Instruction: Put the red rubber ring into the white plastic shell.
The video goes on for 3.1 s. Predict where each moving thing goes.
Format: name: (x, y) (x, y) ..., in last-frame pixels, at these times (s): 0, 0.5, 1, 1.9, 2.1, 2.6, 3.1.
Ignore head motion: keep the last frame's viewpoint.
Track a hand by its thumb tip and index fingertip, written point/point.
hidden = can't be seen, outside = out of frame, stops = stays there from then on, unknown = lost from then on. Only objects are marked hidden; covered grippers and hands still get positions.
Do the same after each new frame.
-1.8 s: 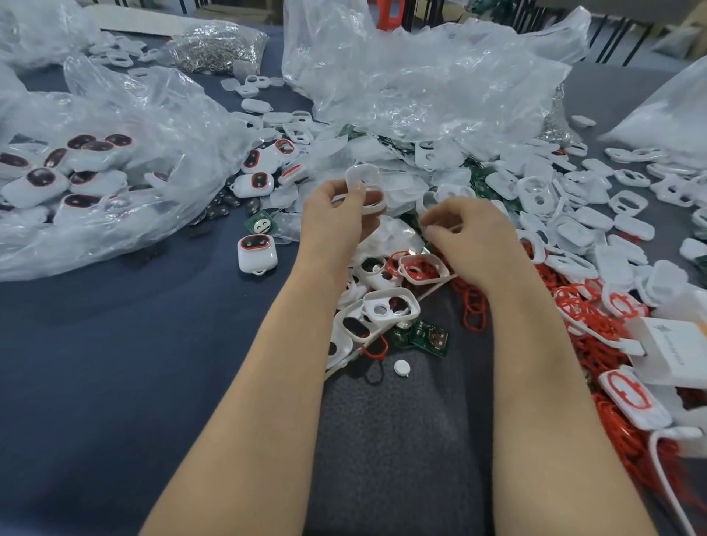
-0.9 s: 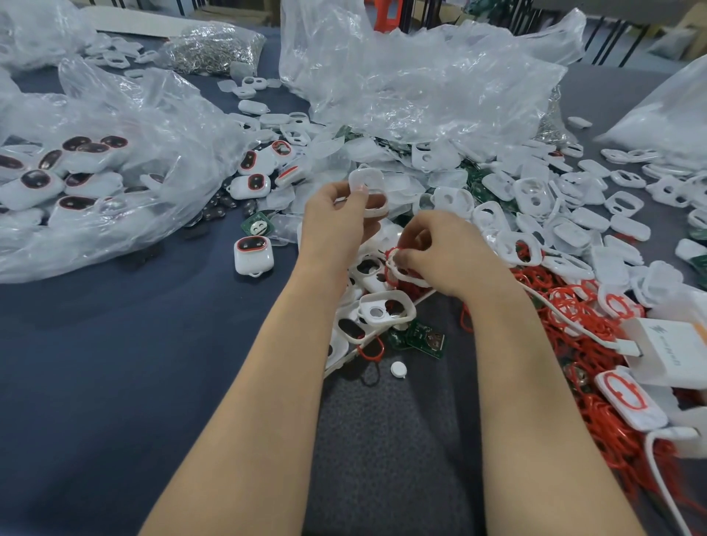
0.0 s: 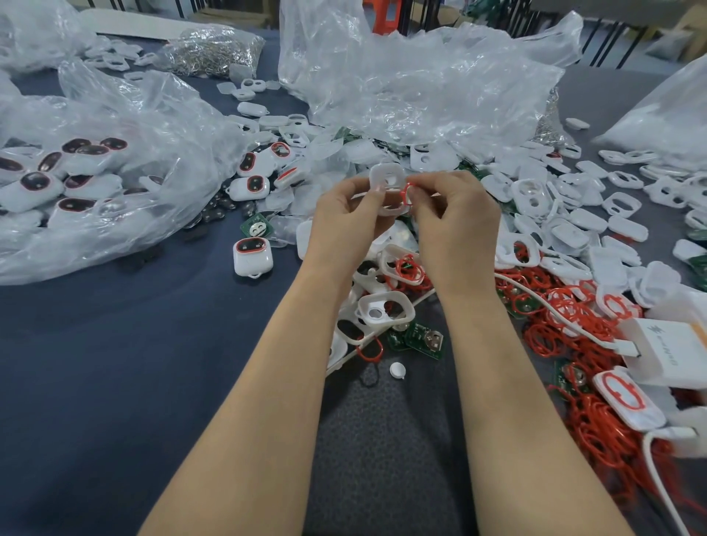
red rubber ring: (405, 195) (411, 196) (401, 197) (402, 198) (394, 199) (396, 198) (387, 190)
left hand: (379, 188)/(389, 186) (400, 191)/(402, 193) (385, 192)/(398, 193) (394, 201)/(397, 199) (388, 201)/(396, 199) (384, 197)/(394, 190) (387, 182)/(389, 176)
right hand: (413, 184)/(406, 172) (420, 195)/(415, 190) (416, 192)/(411, 186) (419, 195)/(409, 192) (408, 197)/(405, 197) (405, 191)/(394, 195) (404, 167)/(408, 165)

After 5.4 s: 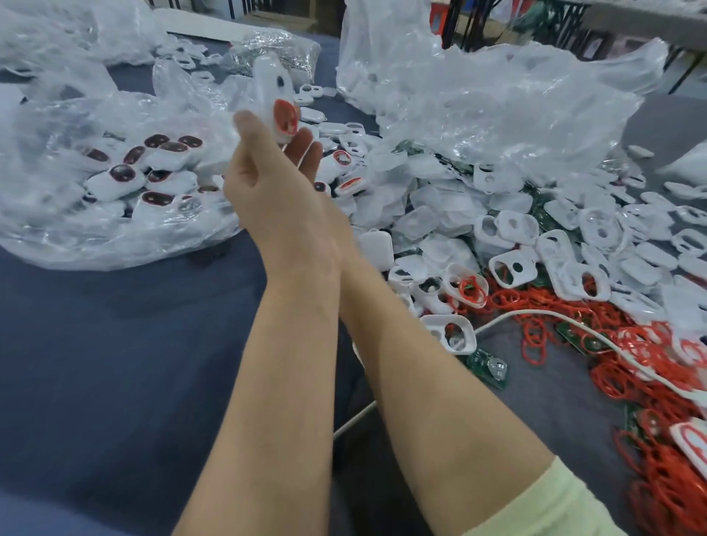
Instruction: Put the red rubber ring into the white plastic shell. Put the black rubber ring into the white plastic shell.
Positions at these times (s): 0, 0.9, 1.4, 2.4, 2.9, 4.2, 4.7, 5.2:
white plastic shell: (276, 99) (444, 200) (469, 202) (476, 210) (472, 208) (475, 198) (456, 218) (461, 217)
red rubber ring: (286, 116) hidden hidden hidden hidden hidden hidden (463, 206)
left hand: (251, 116)/(295, 124) (428, 204)/(431, 205) (450, 215)/(463, 209) (462, 224)/(474, 223) (457, 223)/(471, 214) (482, 199)/(491, 198) (428, 218)/(454, 200) (440, 201)/(444, 201)
right hand: (290, 191)/(283, 227) (472, 218)/(476, 209) (476, 216)/(482, 217) (474, 215)/(480, 218) (476, 213)/(480, 212) (472, 208)/(462, 208) (496, 195)/(476, 213) (469, 214)/(476, 206)

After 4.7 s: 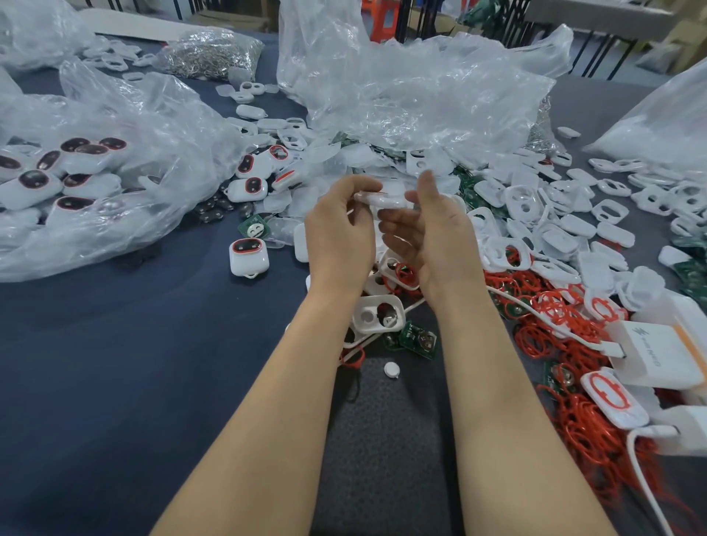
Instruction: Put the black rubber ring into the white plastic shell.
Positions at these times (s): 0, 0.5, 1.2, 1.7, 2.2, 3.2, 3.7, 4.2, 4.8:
white plastic shell: (383, 201) (387, 200) (395, 215) (404, 219) (396, 204) (395, 208) (400, 213) (397, 215) (403, 210)
red rubber ring: hidden (388, 189) hidden hidden (393, 190) (394, 195) (399, 202) (397, 202) (406, 195)
black oval insert: hidden (388, 189) (395, 200) (394, 195) (393, 190) (394, 194) (399, 201) (397, 201) (406, 194)
left hand: (357, 203)/(379, 184) (366, 185)/(371, 186) (386, 194)/(386, 195) (396, 199)/(399, 197) (386, 189)/(399, 190) (383, 194)/(382, 194) (391, 198)/(398, 194) (388, 199)/(390, 193) (388, 187)/(403, 190)
right hand: (416, 176)/(402, 195) (393, 195)/(398, 188) (402, 195)/(399, 191) (403, 206)/(396, 195) (410, 201)/(401, 185) (406, 188)/(400, 199) (407, 195)/(413, 190) (408, 195)/(403, 190) (419, 191)/(400, 189)

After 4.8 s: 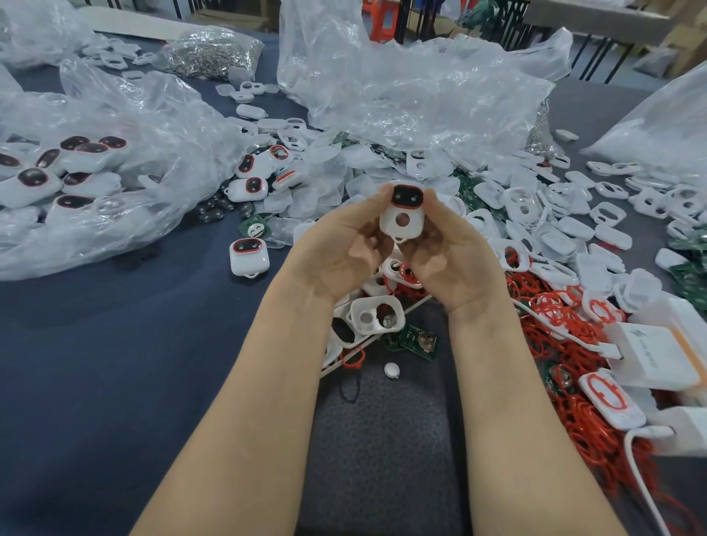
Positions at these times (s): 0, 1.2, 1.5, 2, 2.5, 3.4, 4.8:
white plastic shell: (403, 211) (373, 201) (369, 195) (366, 188) (371, 191) (393, 193) (400, 199)
black oval insert: (407, 196) (377, 194) (370, 188) (365, 180) (368, 183) (393, 186) (400, 191)
small white round button: (392, 371) hidden hidden (403, 186) (411, 190) hidden hidden
left hand: (389, 189)/(404, 191) (370, 199)/(367, 193) (356, 199)/(363, 192) (363, 197)/(355, 191) (373, 199)/(364, 191) (388, 211)/(396, 197) (387, 210)/(403, 199)
right hand: (420, 192)/(400, 190) (372, 368)/(386, 357) (369, 364)/(384, 350) (405, 188)/(402, 181) (411, 193)/(412, 189) (397, 203)/(400, 199) (398, 199)/(404, 203)

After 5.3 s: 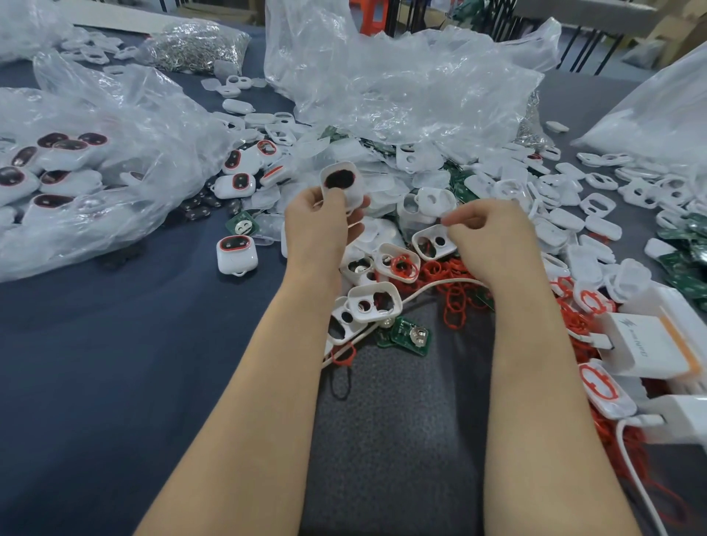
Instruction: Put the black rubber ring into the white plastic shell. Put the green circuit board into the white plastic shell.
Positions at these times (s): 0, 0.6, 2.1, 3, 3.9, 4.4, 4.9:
white plastic shell: (342, 186) (345, 191) (395, 216) (394, 212) (302, 185) (308, 182) (339, 192)
black oval insert: (340, 179) (343, 184) (399, 207) (391, 200) (299, 178) (305, 176) (336, 185)
translucent plastic liner: hidden (394, 222) (395, 213) (393, 209) (302, 184) (307, 181) (338, 191)
left hand: (340, 194)/(349, 190) (345, 191)/(342, 182) (358, 161)/(405, 203) (396, 207)/(401, 196) (304, 179)/(300, 174) (312, 178)/(297, 163) (340, 193)/(334, 172)
right hand: (455, 225)/(439, 219) (400, 211)/(394, 213) (400, 191)/(398, 188) (400, 190)/(398, 189) (361, 252)/(367, 223) (431, 209)/(443, 188) (391, 252)/(410, 241)

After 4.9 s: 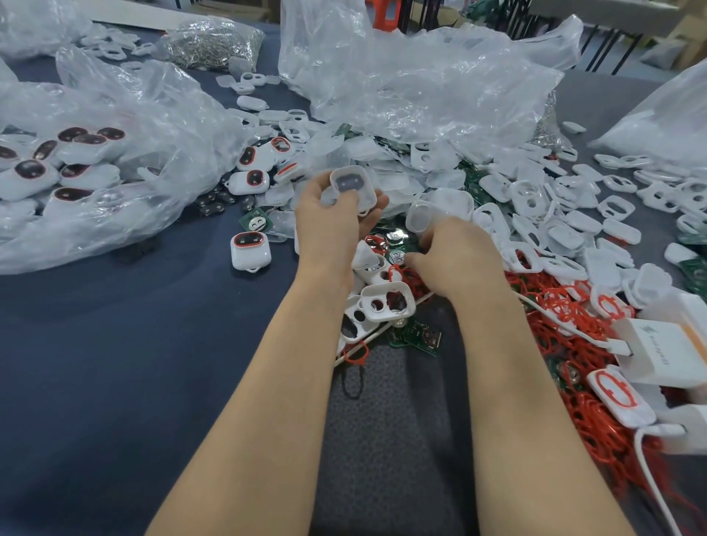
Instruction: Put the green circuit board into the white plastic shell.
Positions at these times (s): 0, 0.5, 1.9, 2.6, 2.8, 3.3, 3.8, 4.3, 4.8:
white plastic shell: (353, 190) (396, 207) (408, 215) (411, 209) (411, 210) (413, 212) (412, 213) (411, 212) (406, 211)
black oval insert: (350, 182) (396, 198) hidden hidden hidden hidden hidden hidden hidden
translucent plastic liner: (352, 189) (396, 207) hidden hidden hidden hidden hidden hidden hidden
green circuit board: (400, 256) (435, 187) (408, 214) (410, 205) (410, 205) (412, 208) (412, 210) (411, 209) (407, 207)
left hand: (354, 191)/(348, 170) (356, 171)/(395, 190) (393, 184)/(413, 199) (411, 212)/(419, 190) (411, 212)/(419, 187) (411, 214)/(421, 191) (401, 205)/(418, 197) (398, 208)/(412, 195) (406, 214)/(414, 191)
right hand: (403, 252)/(422, 240) (447, 176)/(454, 166) (415, 194)/(418, 183) (420, 190)/(421, 185) (420, 191)/(421, 187) (421, 192)/(416, 190) (422, 188)/(418, 188) stops

